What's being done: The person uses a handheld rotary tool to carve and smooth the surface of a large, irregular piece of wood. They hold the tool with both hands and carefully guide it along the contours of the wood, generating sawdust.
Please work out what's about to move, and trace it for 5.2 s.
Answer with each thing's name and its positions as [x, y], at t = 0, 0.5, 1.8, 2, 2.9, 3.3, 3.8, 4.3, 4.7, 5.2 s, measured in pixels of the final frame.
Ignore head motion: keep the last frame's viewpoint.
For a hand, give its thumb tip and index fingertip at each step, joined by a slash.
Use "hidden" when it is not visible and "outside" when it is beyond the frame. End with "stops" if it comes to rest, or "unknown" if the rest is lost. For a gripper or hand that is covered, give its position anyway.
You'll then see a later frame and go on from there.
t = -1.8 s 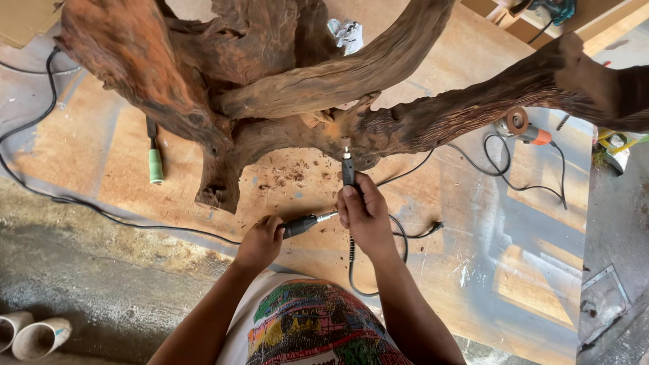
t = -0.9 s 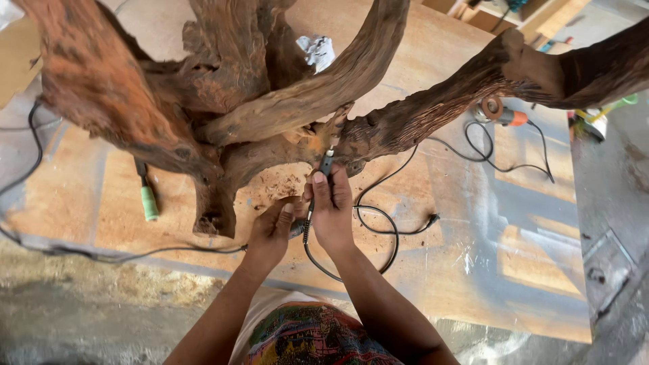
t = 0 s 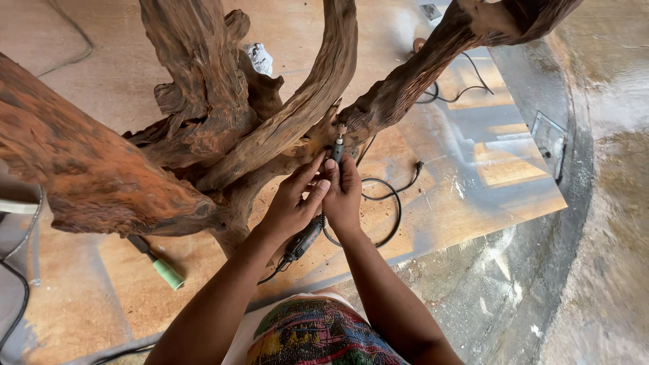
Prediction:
rotary tool with pen-shaped handpiece: [338, 152] [331, 151] [331, 150] [331, 151] [329, 152] [329, 151] [332, 151] [330, 159] [346, 171] [354, 186]
left hand: [325, 182]/[324, 150] [318, 179]/[319, 149] [315, 179]/[317, 153] [315, 180]/[318, 155] [308, 178]/[316, 158] [309, 178]/[316, 157] [314, 176]/[320, 155] [302, 189]/[307, 168] [318, 238]/[316, 230] [314, 266]/[299, 251]
right hand: [336, 161]/[329, 158] [327, 160]/[320, 157] [326, 157]/[319, 158] [327, 159]/[320, 159] [323, 159]/[318, 156] [324, 160]/[319, 158] [327, 159]/[323, 160] [323, 167]/[318, 166] [341, 178]/[333, 174] [352, 193]/[343, 189]

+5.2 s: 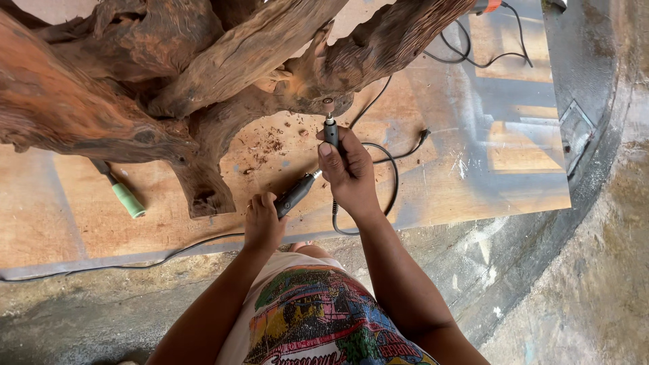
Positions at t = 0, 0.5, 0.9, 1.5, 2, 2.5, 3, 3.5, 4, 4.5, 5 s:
rotary tool with pen-shaped handpiece: [331, 136] [340, 139] [339, 141] [337, 129] [332, 116] [318, 97] [309, 89] [309, 89] [306, 88] stops
left hand: [286, 217]/[272, 198] [289, 217]/[278, 196] [283, 197]/[283, 199] [283, 200]/[281, 202] [286, 193]/[282, 193] [293, 124]/[304, 106] [298, 133]/[289, 90] [292, 131]/[286, 88] [287, 128]/[282, 84] [281, 126]/[275, 84] [275, 123]/[270, 80]
right hand: [326, 144]/[317, 136] [335, 148]/[325, 140] [335, 149]/[325, 141] [332, 137]/[322, 128] [325, 127]/[316, 119] [316, 107]/[308, 104] [299, 97]/[293, 100] [301, 99]/[296, 101] [296, 97]/[292, 97] stops

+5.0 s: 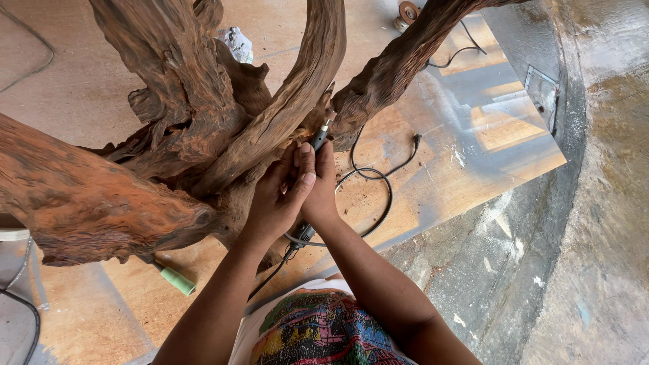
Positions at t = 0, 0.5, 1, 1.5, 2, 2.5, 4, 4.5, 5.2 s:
left hand: [309, 177]/[291, 143] [312, 177]/[294, 142] [310, 176]/[292, 142] [312, 174]/[295, 142] [311, 177]/[295, 144] [314, 179]/[298, 148] [336, 179]/[315, 145] stops

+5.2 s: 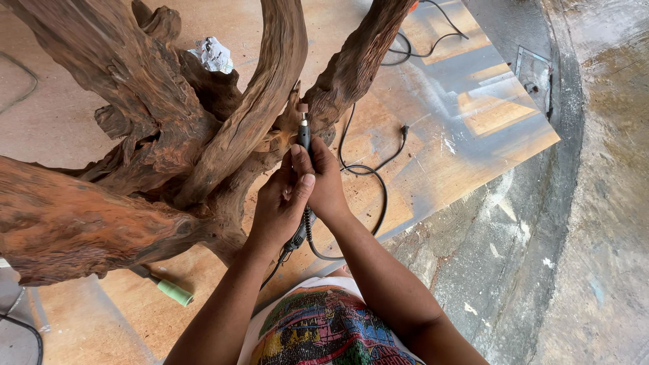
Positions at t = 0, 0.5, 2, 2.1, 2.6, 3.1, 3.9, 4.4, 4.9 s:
rotary tool with pen-shaped handpiece: [303, 137] [305, 136] [303, 142] [304, 142] [305, 146] [299, 139] [292, 136] [283, 135] [281, 135]
left hand: [308, 175]/[289, 146] [310, 176]/[292, 149] [307, 168]/[288, 144] [307, 169]/[290, 145] [299, 175]/[296, 144] [284, 168]/[287, 138] [280, 169]/[284, 140] [265, 163]/[274, 134] [272, 166]/[266, 143]
right hand: [298, 147]/[293, 145] [299, 145]/[294, 143] [297, 151]/[293, 151] [296, 150]/[292, 151] [297, 155]/[298, 154] [291, 147]/[291, 150] [285, 142]/[283, 146] [277, 143]/[274, 149] [274, 142]/[270, 151]

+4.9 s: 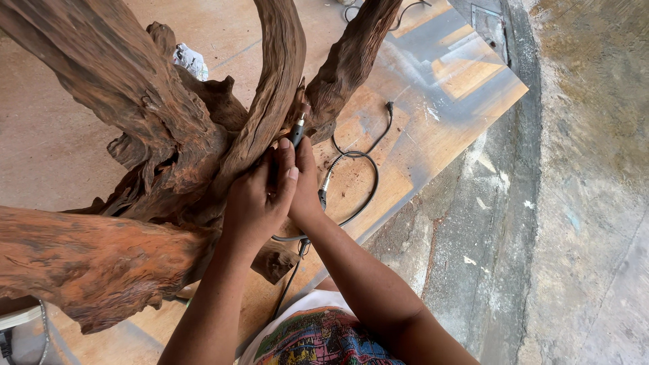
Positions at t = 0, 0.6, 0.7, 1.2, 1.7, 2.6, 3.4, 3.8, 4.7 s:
left hand: [299, 166]/[283, 144] [310, 180]/[276, 146] [311, 179]/[277, 146] [308, 184]/[278, 153] [308, 182]/[278, 150] [309, 182]/[278, 154] [306, 178]/[279, 152] stops
right hand: [288, 142]/[284, 151] [293, 138]/[288, 144] [292, 137]/[286, 144] [292, 137]/[286, 145] [293, 137]/[288, 142] [294, 137]/[290, 147] [293, 134]/[289, 144] [302, 133]/[295, 140] [291, 128]/[286, 140]

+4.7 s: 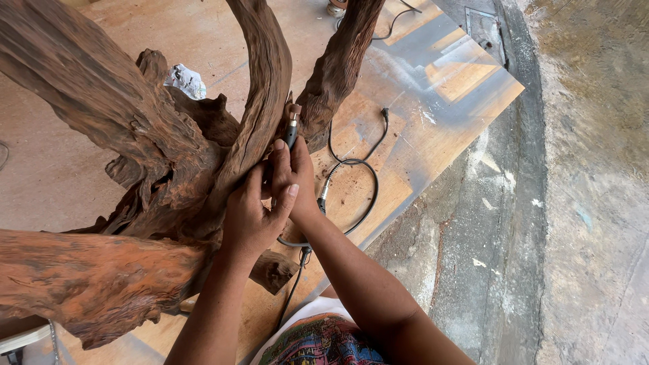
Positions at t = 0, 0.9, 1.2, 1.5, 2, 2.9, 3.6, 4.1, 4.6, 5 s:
rotary tool with pen-shaped handpiece: [290, 135] [290, 132] [290, 132] [297, 132] [292, 131] [296, 142] [320, 130] [308, 144] [298, 139] [298, 136]
left hand: [297, 186]/[274, 164] [296, 186]/[274, 163] [297, 183]/[275, 159] [301, 184]/[280, 160] [302, 183]/[280, 160] [308, 192]/[287, 167] [335, 176]/[310, 155] [334, 162]/[309, 152] [316, 154]/[298, 153] [305, 149]/[292, 146]
right hand: [281, 141]/[277, 152] [281, 139]/[278, 150] [283, 137]/[280, 147] [289, 138]/[285, 143] [284, 139]/[282, 145] [289, 148]/[291, 152] [321, 144]/[319, 127] [298, 155]/[298, 161] [287, 146]/[285, 159] [287, 144]/[283, 155]

